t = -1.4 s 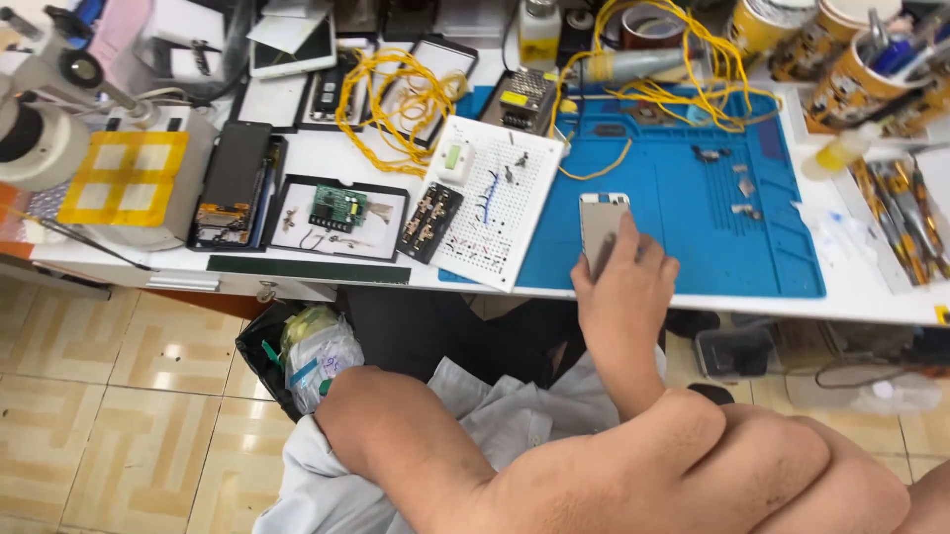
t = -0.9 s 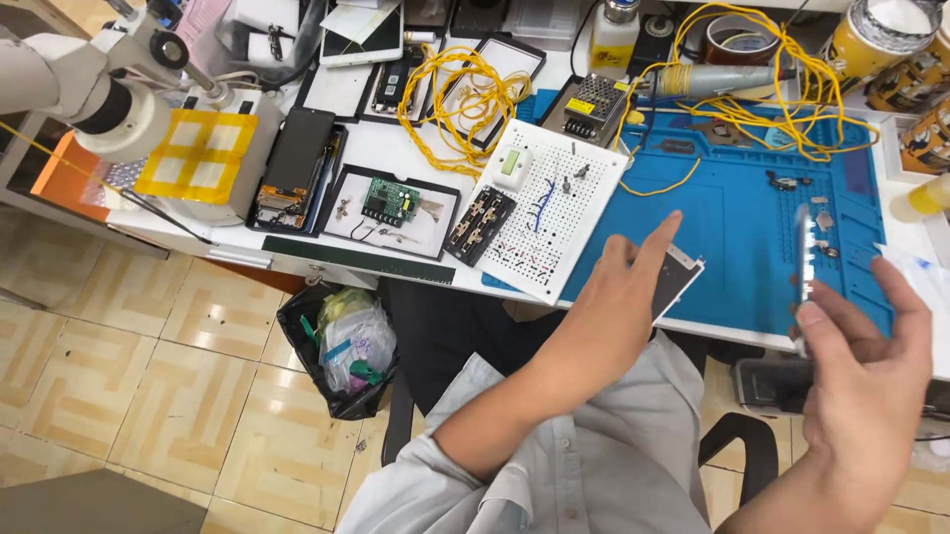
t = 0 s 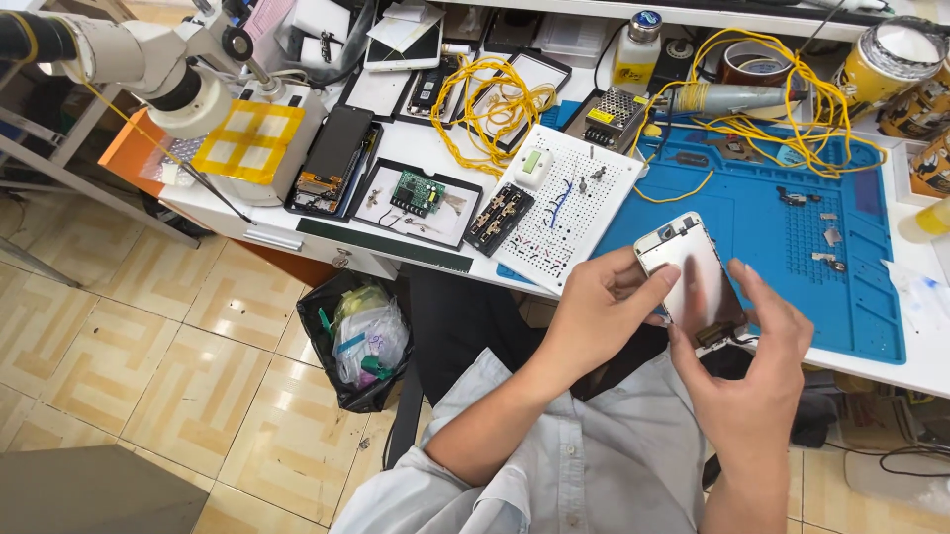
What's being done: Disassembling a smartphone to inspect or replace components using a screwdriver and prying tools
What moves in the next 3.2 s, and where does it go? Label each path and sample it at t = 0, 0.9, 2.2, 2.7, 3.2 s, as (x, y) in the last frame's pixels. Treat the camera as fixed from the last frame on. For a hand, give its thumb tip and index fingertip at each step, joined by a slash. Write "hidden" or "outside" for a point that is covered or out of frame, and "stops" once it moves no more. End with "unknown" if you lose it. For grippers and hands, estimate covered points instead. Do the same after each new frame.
white smartphone screen assembly: (690, 282) (719, 345) (761, 281) (747, 277) (763, 282)
left hand: (671, 272)/(679, 264) (675, 355)/(691, 334) outside unknown
right hand: (680, 331)/(756, 272) (765, 314)/(832, 288) (763, 316)/(800, 282) (753, 312)/(788, 276) (762, 317)/(799, 279)

